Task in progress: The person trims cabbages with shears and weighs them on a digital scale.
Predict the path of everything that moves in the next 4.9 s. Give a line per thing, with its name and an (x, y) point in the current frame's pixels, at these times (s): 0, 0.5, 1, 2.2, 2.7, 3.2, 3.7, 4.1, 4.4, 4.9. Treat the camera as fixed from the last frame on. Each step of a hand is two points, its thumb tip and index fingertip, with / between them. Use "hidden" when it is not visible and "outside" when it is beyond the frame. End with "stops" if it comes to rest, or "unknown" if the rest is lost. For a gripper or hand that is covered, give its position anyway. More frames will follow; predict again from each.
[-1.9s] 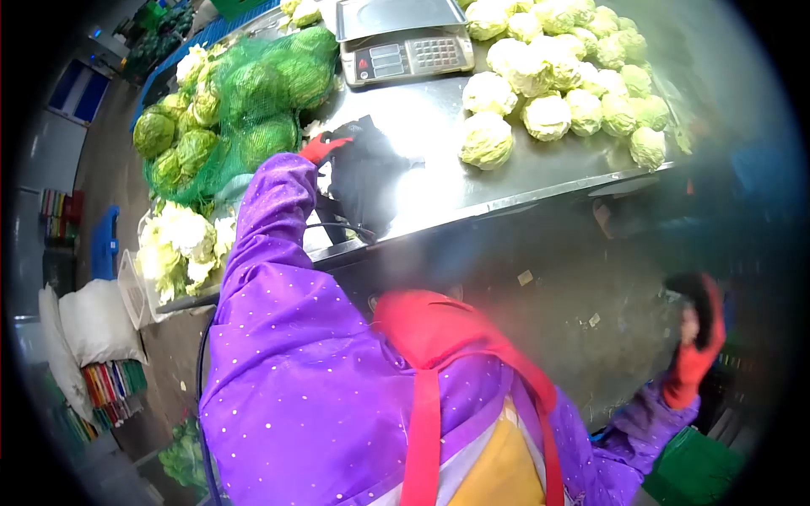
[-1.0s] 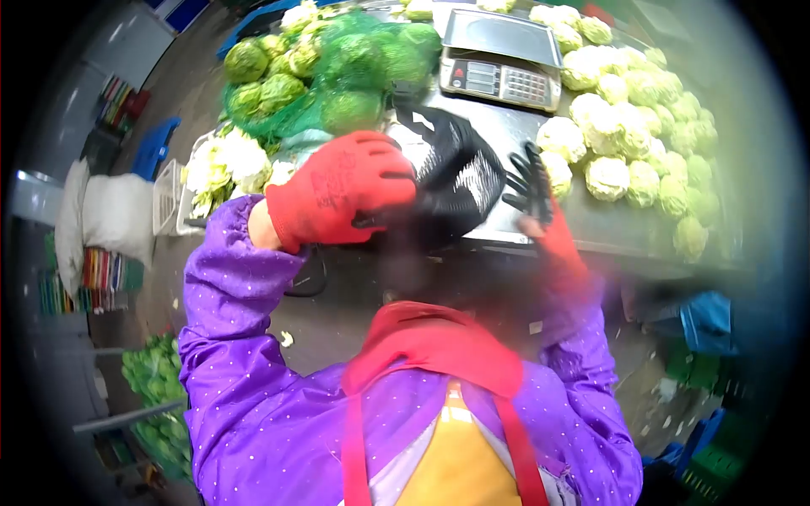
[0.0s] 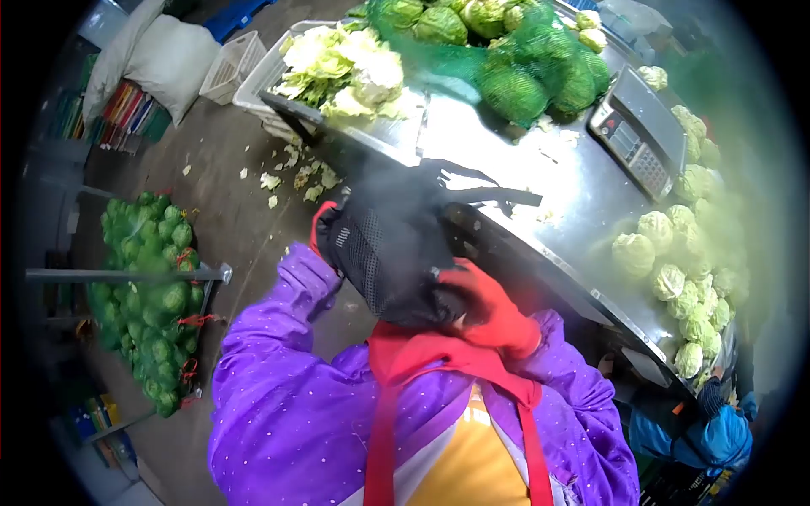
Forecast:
black waist bag: (392, 247) (300, 319) hidden (528, 376) (340, 347) (394, 310) (416, 289) (494, 327) (498, 306) (474, 309)
left hand: (334, 201)/(364, 202) (269, 281)/(276, 275) (357, 324)/(359, 321) (344, 339)/(355, 339) (323, 363)/(337, 358) (390, 315)/(395, 309) (410, 292)/(408, 251) (434, 286)/(434, 263) (441, 293)/(440, 281) (456, 307)/(449, 291)
right hand: (453, 322)/(436, 276) (516, 353)/(515, 347) (468, 391)/(469, 384) (450, 353)/(452, 344) (513, 361)/(514, 348) (555, 341)/(578, 322) (513, 326)/(512, 309) (503, 331)/(496, 307) (504, 320)/(503, 305) (481, 329)/(484, 308)

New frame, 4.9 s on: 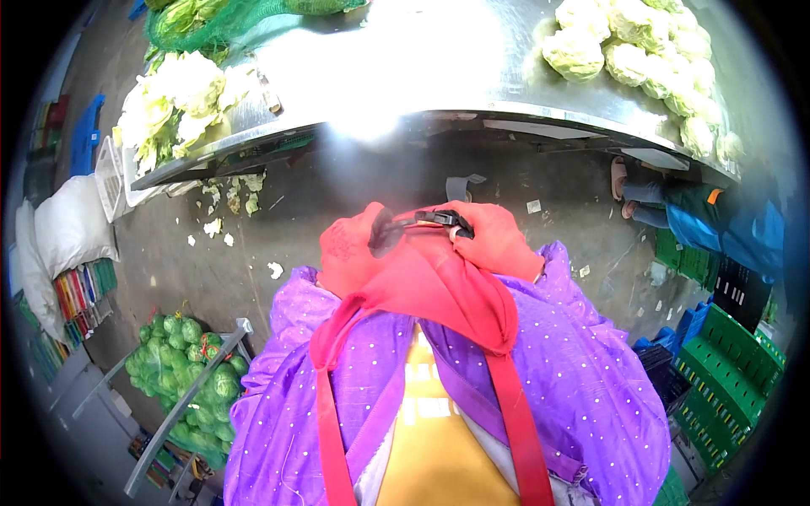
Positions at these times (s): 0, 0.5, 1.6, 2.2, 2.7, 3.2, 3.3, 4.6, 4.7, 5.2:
black waist bag: (430, 220) (418, 233) (413, 227) (410, 235) (403, 234) hidden hidden hidden hidden hidden
left hand: (403, 238)/(384, 226) (398, 246)/(380, 228) (394, 243)/(376, 219) (395, 252)/(387, 222) (383, 244)/(373, 221) (314, 274)/(298, 239) (318, 304)/(309, 287) (173, 136)/(154, 124) (192, 126)/(173, 104) (176, 133)/(169, 109)
right hand: (451, 237)/(440, 212) (442, 244)/(436, 225) (436, 236)/(432, 225) (429, 253)/(412, 229) (412, 252)/(410, 229) (444, 237)/(438, 206) (466, 214)/(461, 183) (279, 93)/(291, 68) (277, 102)/(286, 72) (262, 106)/(272, 95)

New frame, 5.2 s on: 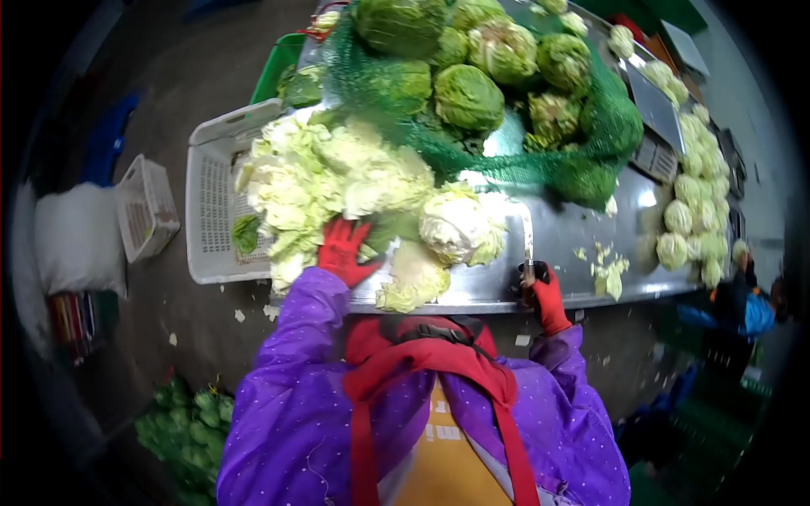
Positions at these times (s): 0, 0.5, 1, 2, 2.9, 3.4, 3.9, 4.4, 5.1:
curved trimming knife: (528, 256) (530, 252) (505, 226) (434, 231) (505, 207) (473, 197) (450, 218) (449, 223) (490, 221)
pale white cabbage: (453, 224) (453, 224) (416, 224) (418, 236) (361, 255) (433, 248) (427, 232) (429, 246) (424, 217)
large pile of cabbage leaves: (323, 183) (304, 163) stops
left hand: (379, 259)/(368, 220) (377, 225)/(358, 183) (383, 222)/(400, 209) (437, 259)/(389, 215) (329, 244)/(357, 224) (395, 224)/(440, 217) (397, 224)/(432, 218) (412, 238)/(430, 236) (387, 217)/(405, 201)
right hand: (525, 281)/(525, 267) (516, 274)/(514, 264) (500, 249)/(495, 230) (454, 244)/(451, 209) (505, 222)/(511, 200) (472, 221)/(455, 223) (444, 257)/(455, 215) (441, 265)/(452, 240) (477, 258)/(464, 243)

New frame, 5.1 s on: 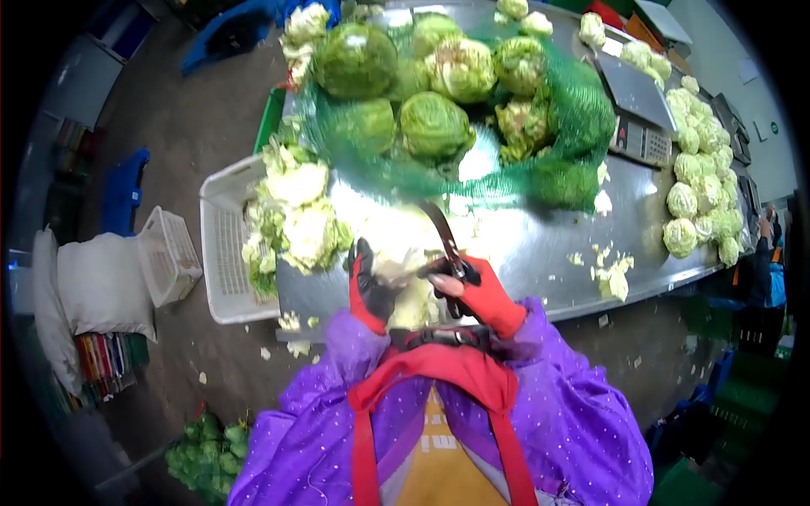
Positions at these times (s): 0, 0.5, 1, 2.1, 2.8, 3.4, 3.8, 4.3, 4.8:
curved trimming knife: (448, 243) (458, 203) (427, 184) (491, 248) (467, 266) (440, 273) (447, 275) (440, 270) (470, 272)
pale white cabbage: (399, 247) (417, 253) (390, 230) (308, 135) (278, 120) (341, 121) (351, 124) (282, 136) (374, 145)
left hand: (359, 252)/(380, 235) (380, 236)/(400, 221) (330, 221)/(377, 204) (250, 151)/(292, 116) (227, 135)/(257, 106) (270, 116)/(309, 96) (284, 110)/(325, 94) (226, 142)/(255, 114) (329, 132)/(364, 116)
right hand: (435, 280)/(426, 268) (445, 218)/(439, 210) (407, 229)/(423, 189) (477, 275)/(473, 271) (456, 291)/(457, 286) (428, 295)/(433, 292) (429, 295)/(431, 294) (425, 294)/(427, 293) (460, 294)/(459, 293)

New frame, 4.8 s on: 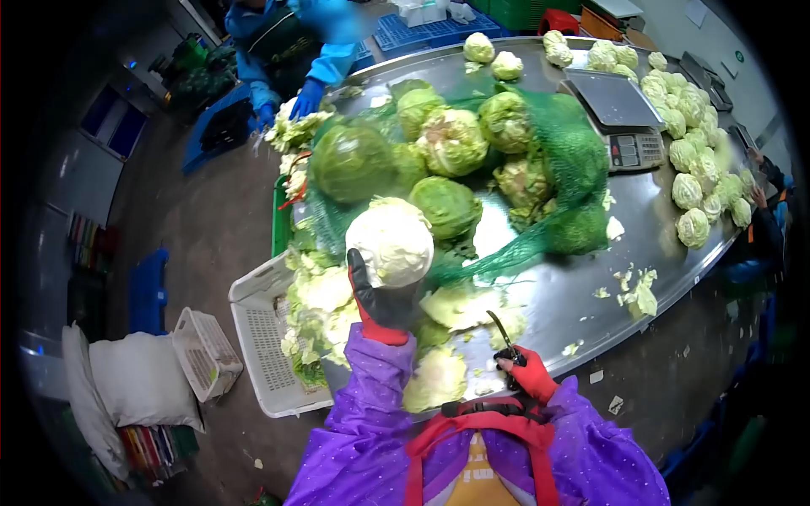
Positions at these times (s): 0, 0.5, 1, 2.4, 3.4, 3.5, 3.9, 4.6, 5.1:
curved trimming knife: (505, 339) (581, 301) (591, 289) hidden (601, 287) (609, 278) (603, 279) (530, 307) (551, 280)
pale white cabbage: (390, 243) (599, 111) (591, 104) (577, 92) (683, 121) (683, 121) (683, 121) hidden hidden
large pile of cabbage leaves: (316, 314) (316, 314) (316, 314) (316, 314) (316, 314) (316, 314) (316, 314) (321, 327) (294, 323)
loose trimmed cabbage leaves: (449, 335) hidden hidden hidden hidden hidden hidden (379, 323) hidden
left hand: (349, 255)/(376, 228) (640, 89)/(623, 89) (628, 92)/(607, 87) (611, 103)/(606, 71) (683, 134)/(677, 134) (671, 153)/(663, 149) (639, 241)/(631, 220) (412, 364)/(394, 336) (328, 268)/(305, 256)
right hand: (500, 362)/(499, 360) (592, 318)/(585, 320) (605, 303)/(595, 304) (607, 302)/(591, 302) (610, 297)/(598, 299) (619, 291)/(609, 298) (607, 291)/(596, 296) (528, 334)/(522, 333) (537, 310)/(535, 303)

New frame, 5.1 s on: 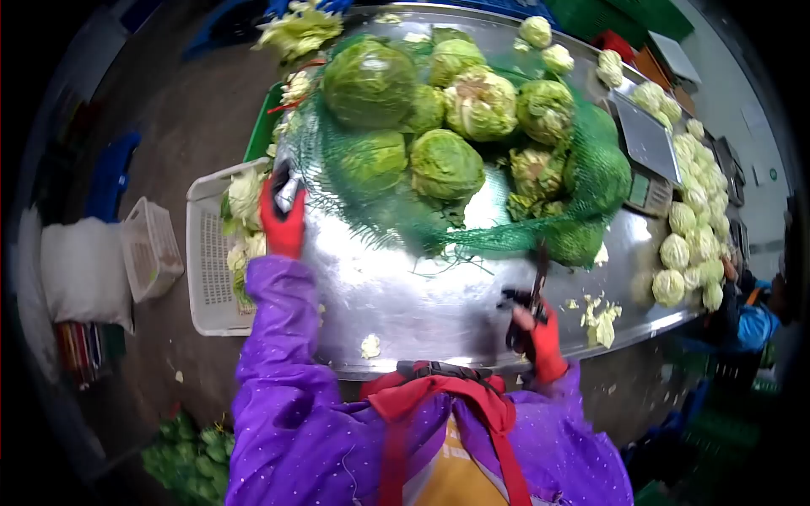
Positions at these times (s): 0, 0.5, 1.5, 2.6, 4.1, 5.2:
curved trimming knife: (538, 281) (488, 145) (408, 296) (414, 311) (415, 269) (427, 271)
green cabbage: (445, 166) (443, 168) (366, 313) (388, 313) (370, 309) (378, 302)
left hand: (307, 189)/(286, 168) (450, 207)/(414, 180) (368, 346)/(344, 282) (405, 335)/(354, 290) (366, 311)/(320, 290) (383, 322)/(331, 278)
right hand: (516, 306)/(512, 297) (478, 169)/(484, 150) (406, 329)/(403, 315) (428, 337)/(432, 320) (412, 283)/(417, 276) (424, 292)/(425, 254)

